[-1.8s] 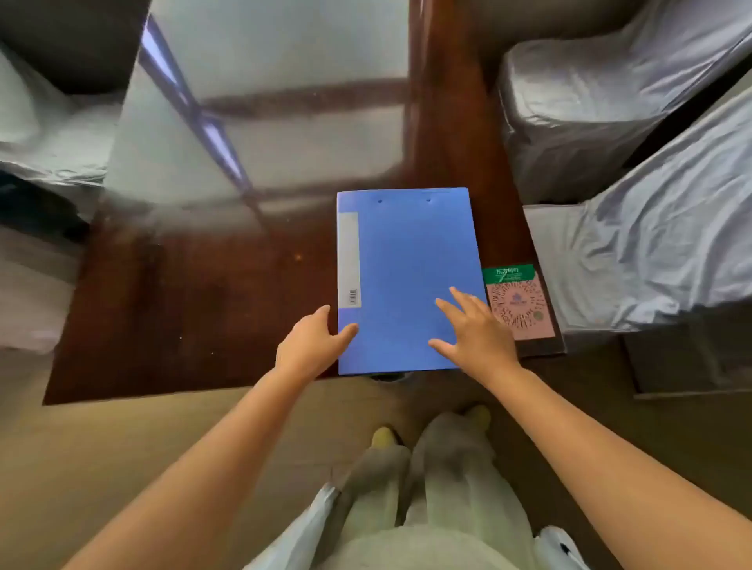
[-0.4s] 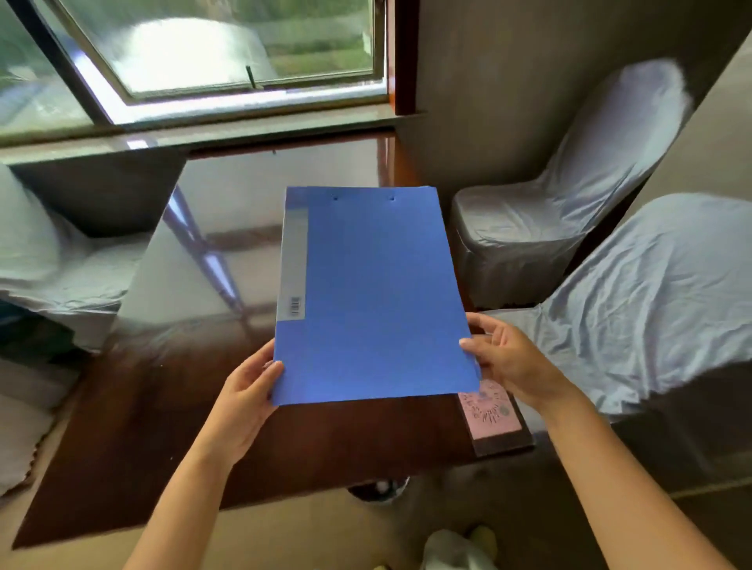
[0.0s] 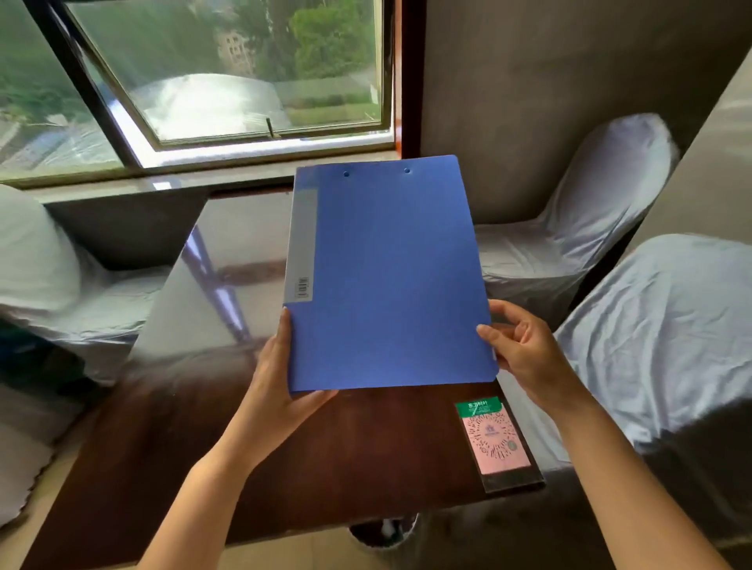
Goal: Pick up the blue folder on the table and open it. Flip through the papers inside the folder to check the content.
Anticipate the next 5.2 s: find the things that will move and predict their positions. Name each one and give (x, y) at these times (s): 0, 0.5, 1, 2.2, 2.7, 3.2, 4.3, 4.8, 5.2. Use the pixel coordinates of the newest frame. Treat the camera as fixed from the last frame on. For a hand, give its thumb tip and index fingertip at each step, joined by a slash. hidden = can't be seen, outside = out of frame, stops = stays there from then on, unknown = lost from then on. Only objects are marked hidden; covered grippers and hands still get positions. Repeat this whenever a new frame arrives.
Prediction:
blue folder: (385, 273) (395, 261) (312, 250) (312, 269) (311, 283) (363, 284) (316, 270) (302, 264) (287, 261)
orange-bordered menu sheet: hidden hidden (430, 243) (435, 254) (371, 240) (322, 269) (278, 256) (231, 257) hidden
orange-bordered menu sheet: hidden hidden hidden (527, 344) (465, 266) (501, 278) (458, 258) (327, 208) (244, 253)
menu sheet with drink photos: hidden hidden hidden hidden hidden hidden hidden (437, 250) (416, 248)
left hand: (340, 390)/(288, 304) (299, 348)/(279, 295) (316, 350)/(313, 318) (323, 377)/(311, 353) (354, 385)/(346, 361) (378, 393)/(367, 365) (336, 378)/(323, 349) (315, 366)/(303, 335) (302, 360)/(293, 331)
right hand: (476, 324)/(466, 303) (483, 326)/(477, 291) (513, 320)/(516, 289) (515, 312)/(512, 307) (331, 311)/(332, 306) (408, 312)/(393, 273) (583, 252)/(567, 229) (324, 308)/(326, 247) (295, 321)/(290, 266)

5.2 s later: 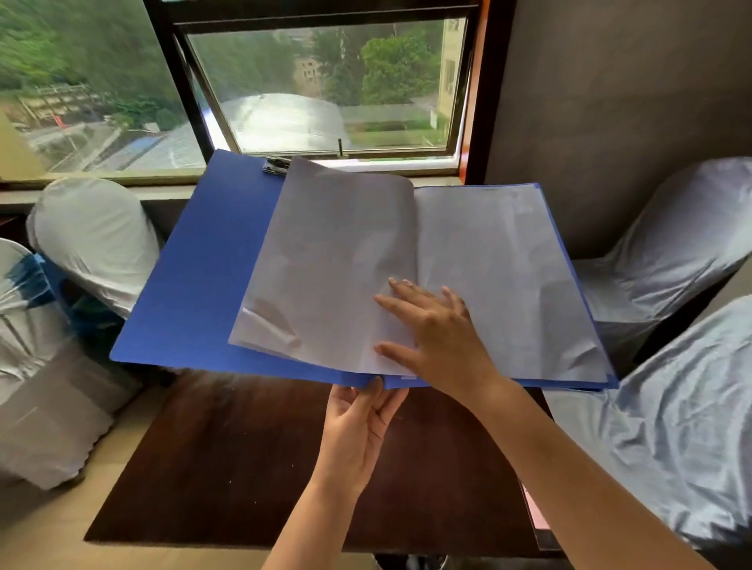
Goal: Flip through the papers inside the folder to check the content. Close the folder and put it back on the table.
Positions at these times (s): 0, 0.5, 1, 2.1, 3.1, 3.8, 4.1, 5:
blue folder: (370, 280) (370, 281) (366, 285) (383, 294) (384, 292) (387, 276) (468, 283) (443, 417)
orange-bordered menu sheet: (335, 268) (327, 272) (325, 274) (302, 286) hidden hidden hidden hidden
menu sheet with drink photos: (503, 282) (487, 277) (488, 283) (407, 266) (346, 283) (355, 251) hidden hidden
left hand: (377, 378)/(370, 347) (365, 376)/(357, 346) (364, 385)/(353, 355) (392, 400)/(381, 362) (385, 400)/(371, 363) (347, 370)/(363, 355) (375, 342)/(396, 351) (367, 457)/(378, 458)
right hand: (374, 339)/(375, 285) (575, 363)/(563, 308) (573, 342)/(570, 339) (413, 353)/(438, 267) (624, 351)/(619, 317) (581, 368)/(577, 329) (569, 358)/(556, 325) (518, 468)/(502, 452)

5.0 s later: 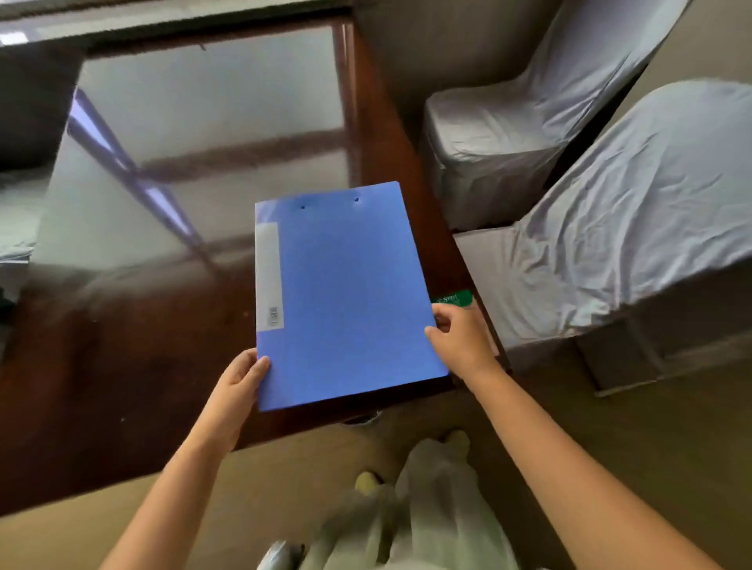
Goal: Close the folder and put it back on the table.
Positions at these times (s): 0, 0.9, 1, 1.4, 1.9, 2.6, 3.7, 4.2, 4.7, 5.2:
blue folder: (344, 294) (346, 326) (346, 326) (350, 323) (357, 318) stops
left hand: (267, 357)/(280, 355) (303, 408)/(287, 367) (313, 429)/(308, 382) (317, 440)/(325, 394) (326, 437)/(333, 392) (330, 434)/(335, 391) (327, 433)/(334, 393) stops
right hand: (428, 325)/(411, 314) (426, 368)/(424, 338) (426, 383)/(422, 345) (440, 402)/(429, 368) (449, 396)/(438, 363) (446, 397)/(432, 359) (444, 366)/(445, 331) (509, 361)/(514, 350) (503, 360)/(506, 348) (502, 361)/(507, 349)

